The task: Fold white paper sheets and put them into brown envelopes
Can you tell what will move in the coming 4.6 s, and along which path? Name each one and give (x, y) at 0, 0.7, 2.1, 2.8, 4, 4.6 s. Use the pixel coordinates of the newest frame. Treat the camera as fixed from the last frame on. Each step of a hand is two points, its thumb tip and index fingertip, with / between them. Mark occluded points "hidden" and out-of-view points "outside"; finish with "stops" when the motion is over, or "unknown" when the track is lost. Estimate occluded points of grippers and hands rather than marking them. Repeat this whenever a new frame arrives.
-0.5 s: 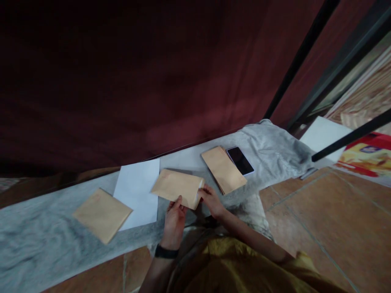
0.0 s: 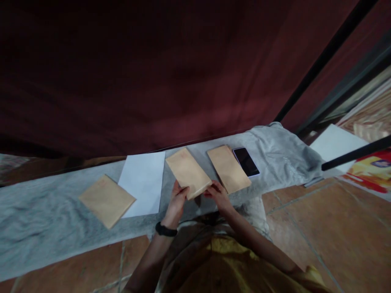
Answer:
left hand: (191, 188)/(185, 178) (198, 172)/(195, 160) (203, 204)/(203, 190) (199, 203)/(202, 191) (188, 198)/(193, 188) (201, 167)/(200, 156)
right hand: (207, 186)/(205, 183) (202, 196)/(197, 186) (195, 178)/(191, 170) (197, 178)/(197, 167) (200, 207)/(195, 195) (200, 207)/(193, 197)

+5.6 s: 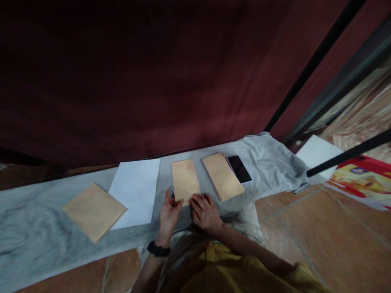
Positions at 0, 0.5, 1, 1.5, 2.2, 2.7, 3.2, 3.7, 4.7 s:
brown envelope: (186, 181) (191, 170) (189, 180) stops
left hand: (182, 199)/(172, 189) (189, 194)/(183, 185) (188, 201)/(180, 189) (192, 192)/(192, 182) (199, 179)/(200, 169) (202, 199)/(204, 186) (205, 222)/(206, 206) (205, 223)/(207, 203) (193, 227)/(193, 209)
right hand: (193, 212)/(189, 201) (199, 189)/(193, 190) (196, 201)/(193, 207) (197, 212)/(194, 198) (198, 212)/(194, 198) (207, 207)/(199, 202) (197, 200)/(191, 193) (188, 177)/(190, 166) (200, 215)/(200, 197)

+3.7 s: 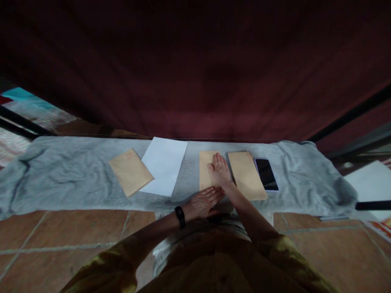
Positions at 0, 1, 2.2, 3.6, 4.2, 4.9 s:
brown envelope: (210, 173) (213, 170) (215, 161) (247, 175) stops
left hand: (220, 214)/(225, 196) (207, 213)/(210, 197) (217, 185)/(209, 187) (238, 181)/(235, 171) (243, 198)/(236, 180) (245, 195)/(237, 179)
right hand: (211, 166)/(215, 156) (216, 205)/(220, 189) (243, 200)/(241, 188) (257, 199)/(264, 190) (259, 197)/(262, 192) (263, 200)/(258, 194)

